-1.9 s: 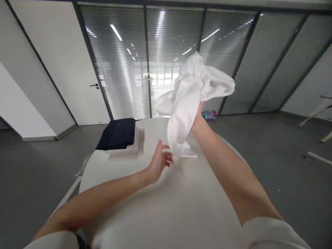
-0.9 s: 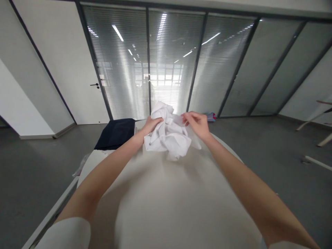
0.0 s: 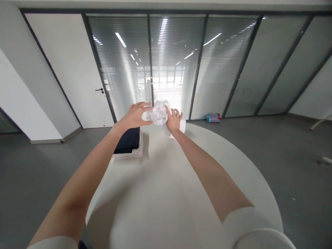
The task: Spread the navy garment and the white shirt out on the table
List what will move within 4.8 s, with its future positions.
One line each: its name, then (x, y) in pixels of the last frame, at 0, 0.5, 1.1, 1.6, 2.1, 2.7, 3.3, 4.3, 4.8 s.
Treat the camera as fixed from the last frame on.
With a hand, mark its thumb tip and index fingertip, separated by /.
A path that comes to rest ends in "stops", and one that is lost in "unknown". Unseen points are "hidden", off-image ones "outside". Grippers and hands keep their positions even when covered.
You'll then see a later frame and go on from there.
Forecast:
white shirt: (163, 116) (162, 133) stops
navy garment: (128, 140) (122, 137) (122, 133) (155, 110) (189, 153) (198, 149) (180, 161) (178, 156) (187, 177)
left hand: (153, 121)/(154, 111) (118, 138)/(116, 131) (119, 121)/(121, 123) (137, 138)/(139, 129) (156, 160)/(151, 164) (168, 165)/(171, 162) (139, 157)/(143, 151) (199, 189)/(197, 188) (187, 163)/(189, 150)
right hand: (166, 120)/(166, 109) (139, 132)/(140, 124) (125, 142)/(125, 131) (172, 109)/(167, 107) (224, 144)/(225, 140) (224, 125)/(223, 123) (196, 152)/(193, 147) (194, 153)/(191, 148) (197, 148)/(195, 148)

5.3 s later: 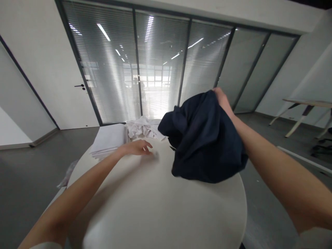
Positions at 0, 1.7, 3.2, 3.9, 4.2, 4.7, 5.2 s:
navy garment: (205, 138) (153, 126) (156, 127) stops
white shirt: (110, 137) (111, 136) (160, 148) (161, 162) (165, 161) stops
left hand: (154, 152)/(154, 148) (107, 151)/(110, 141) (131, 151)/(135, 141) (133, 160)/(136, 165) (97, 171)/(103, 167) (162, 170)/(159, 161) (164, 179)/(164, 176)
right hand: (215, 87)/(214, 90) (149, 133)/(151, 123) unknown

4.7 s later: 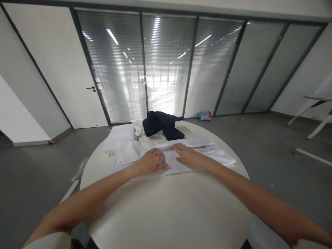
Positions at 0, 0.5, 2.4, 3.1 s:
white shirt: (169, 156) (169, 156) (158, 178) (163, 180)
left hand: (167, 166)/(164, 158) (168, 174)/(168, 171) unknown
right hand: (177, 157)/(172, 148) (173, 140)/(173, 140) (184, 147)/(182, 151) (186, 153)/(182, 152)

